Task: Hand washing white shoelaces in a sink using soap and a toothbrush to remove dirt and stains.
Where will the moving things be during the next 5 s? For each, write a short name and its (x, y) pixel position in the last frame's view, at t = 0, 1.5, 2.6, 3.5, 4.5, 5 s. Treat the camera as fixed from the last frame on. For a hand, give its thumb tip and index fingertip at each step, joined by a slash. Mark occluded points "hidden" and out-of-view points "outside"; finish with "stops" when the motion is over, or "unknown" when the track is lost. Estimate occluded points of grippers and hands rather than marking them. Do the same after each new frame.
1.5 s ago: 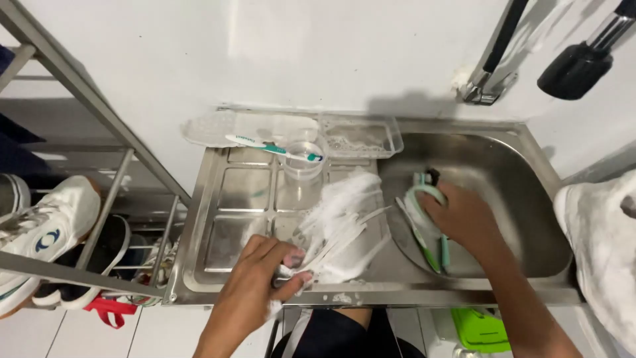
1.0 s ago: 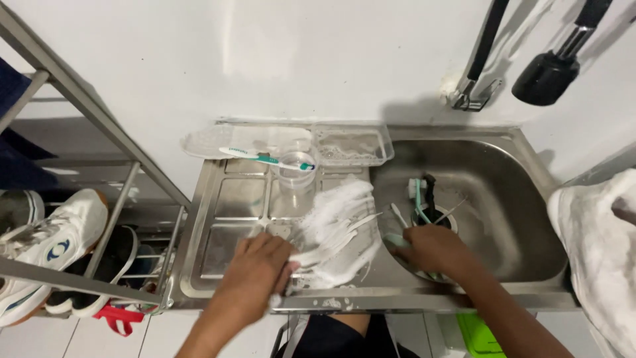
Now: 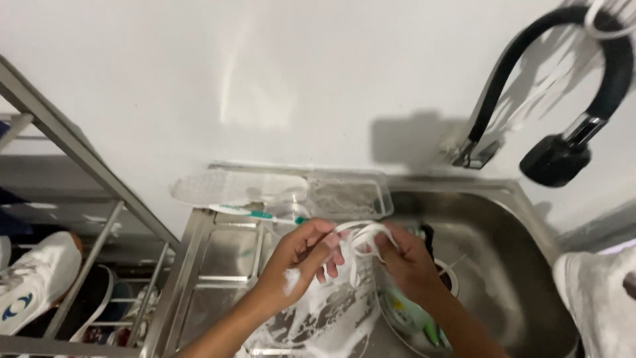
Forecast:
white shoelaces: (358, 242) (350, 250) (361, 253) (323, 301) (336, 252) (341, 239)
left hand: (335, 236)/(347, 241) (342, 249)/(343, 233) (339, 242)/(340, 253) (284, 323)/(286, 332) (325, 247)/(326, 259) (302, 242)/(309, 249)
right hand: (378, 236)/(363, 247) (370, 246)/(366, 246) (378, 230)/(377, 266) (348, 287)/(344, 285) (365, 250)/(369, 276) (396, 234)/(395, 263)

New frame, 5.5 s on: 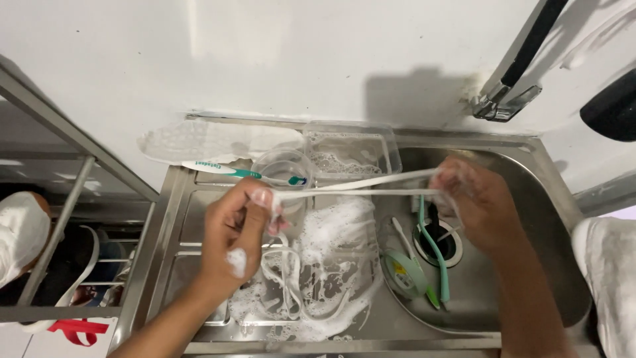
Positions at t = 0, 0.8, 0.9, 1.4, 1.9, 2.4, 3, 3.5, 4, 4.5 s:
white shoelaces: (343, 189) (364, 223) (363, 224) (339, 251) (354, 227) (349, 243) (351, 200) (350, 234) (346, 225) (346, 216)
left hand: (267, 199)/(278, 211) (365, 240)/(377, 209) (363, 241)/(377, 207) (321, 233)/(339, 235) (313, 228)/(306, 234) (357, 263)/(348, 245) (302, 207)/(296, 231) (366, 249)/(351, 248) (331, 233)/(346, 243) (332, 235)/(322, 224)
right hand: (438, 180)/(435, 196) (371, 238)/(372, 234) (385, 235)/(371, 230) (352, 242)/(342, 260) (418, 203)/(416, 222) (362, 236)/(363, 253) (429, 199)/(412, 201) (365, 232)/(359, 245) (401, 207)/(395, 207) (433, 200)/(422, 197)

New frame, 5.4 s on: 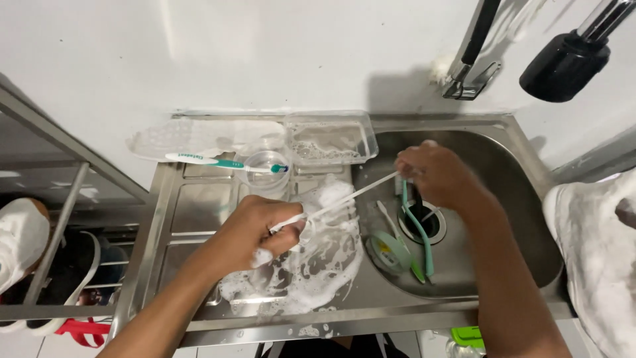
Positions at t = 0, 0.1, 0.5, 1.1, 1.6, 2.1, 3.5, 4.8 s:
white shoelaces: (336, 204) (338, 202) (325, 218) (331, 212) (324, 213) (340, 214) (331, 239) (325, 240)
left hand: (294, 230)/(288, 245) (294, 232)/(280, 248) (321, 229)/(311, 228) (309, 230)/(297, 242) (304, 221)/(302, 231) (336, 229)/(338, 204) (323, 227)/(315, 242) (318, 228)/(307, 248)
right hand: (412, 175)/(398, 167) (422, 168)/(407, 159) (364, 204)/(355, 204) (369, 188)/(363, 189) (365, 194)/(369, 212) (357, 206)/(336, 207) (348, 224)/(346, 232) (342, 210)/(335, 212)

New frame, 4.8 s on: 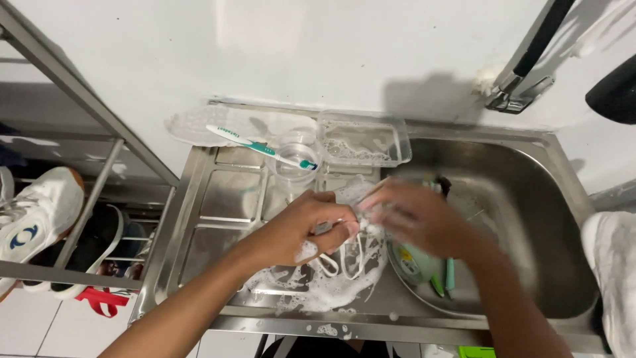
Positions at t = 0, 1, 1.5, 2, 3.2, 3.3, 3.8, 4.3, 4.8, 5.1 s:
white shoelaces: (353, 239) (355, 226) (364, 214) (363, 212) (351, 217) (356, 216) (364, 213) (358, 231) (353, 226) (350, 229)
left hand: (349, 226)/(336, 245) (344, 228)/(339, 243) (338, 227)/(344, 238) (328, 224)/(335, 238) (343, 218)/(345, 233) (343, 218)/(345, 235) (339, 222)/(346, 229) (340, 225)/(334, 238) (332, 220)/(332, 231) (337, 229)/(339, 240)
right hand: (372, 211)/(363, 211) (367, 230)/(370, 239) (418, 198)/(424, 198) (421, 197)/(430, 205) (363, 223)/(369, 231) (374, 211)/(378, 226) (403, 209)/(403, 216) (374, 232)/(371, 240) (372, 234)/(372, 245) (359, 231)/(373, 240)

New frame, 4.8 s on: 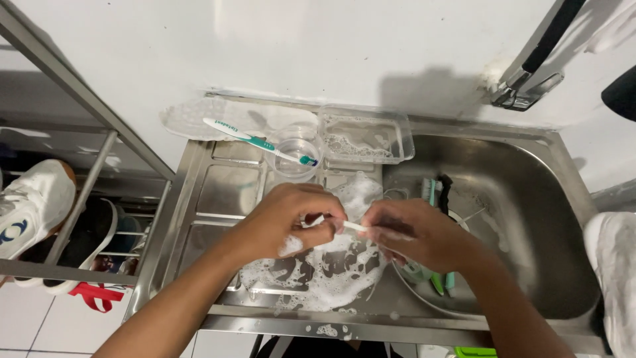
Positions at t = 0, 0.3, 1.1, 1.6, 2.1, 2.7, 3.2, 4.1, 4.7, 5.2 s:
left hand: (332, 221)/(333, 232) (338, 230)/(340, 241) (328, 222)/(331, 233) (317, 218)/(318, 230) (348, 243)/(346, 227) (344, 220)/(315, 238) (321, 240)/(338, 232) (299, 236)/(310, 244) (354, 254)/(357, 241) (321, 242)/(321, 256)
right hand: (373, 235)/(373, 246) (360, 232)/(374, 241) (365, 230)/(366, 237) (371, 229)/(369, 232) (363, 232)/(362, 241) (372, 229)/(371, 237) (370, 232)/(367, 242) (384, 233)/(371, 240) (372, 235)/(364, 242) (381, 229)/(373, 237)

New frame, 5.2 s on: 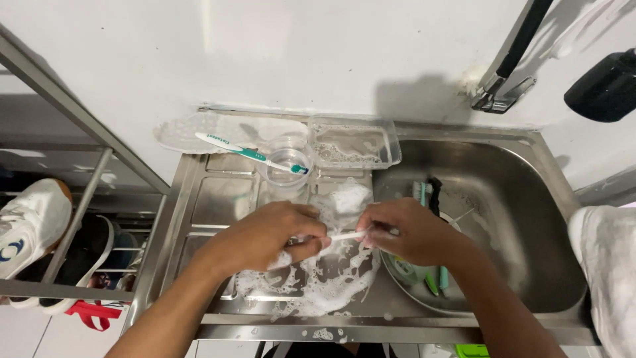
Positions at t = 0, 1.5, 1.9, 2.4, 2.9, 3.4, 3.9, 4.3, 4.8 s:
white shoelaces: (346, 236) (341, 234) (350, 238) (343, 235) (339, 225) (337, 222) (335, 216) (335, 212) (339, 211)
left hand: (312, 247)/(313, 261) (309, 239)/(288, 252) (340, 247)/(342, 242) (313, 240)/(319, 251) (297, 226)/(300, 240) (284, 220)/(299, 230) (279, 214)/(265, 229) (278, 213)/(260, 226) (280, 219)/(261, 231)
right hand: (371, 232)/(363, 241) (384, 231)/(372, 241) (364, 239)/(358, 247) (367, 236)/(361, 247) (386, 224)/(375, 234) (394, 221)/(379, 228) (397, 215)/(386, 220) (401, 210)/(389, 208) (411, 200)/(404, 200)

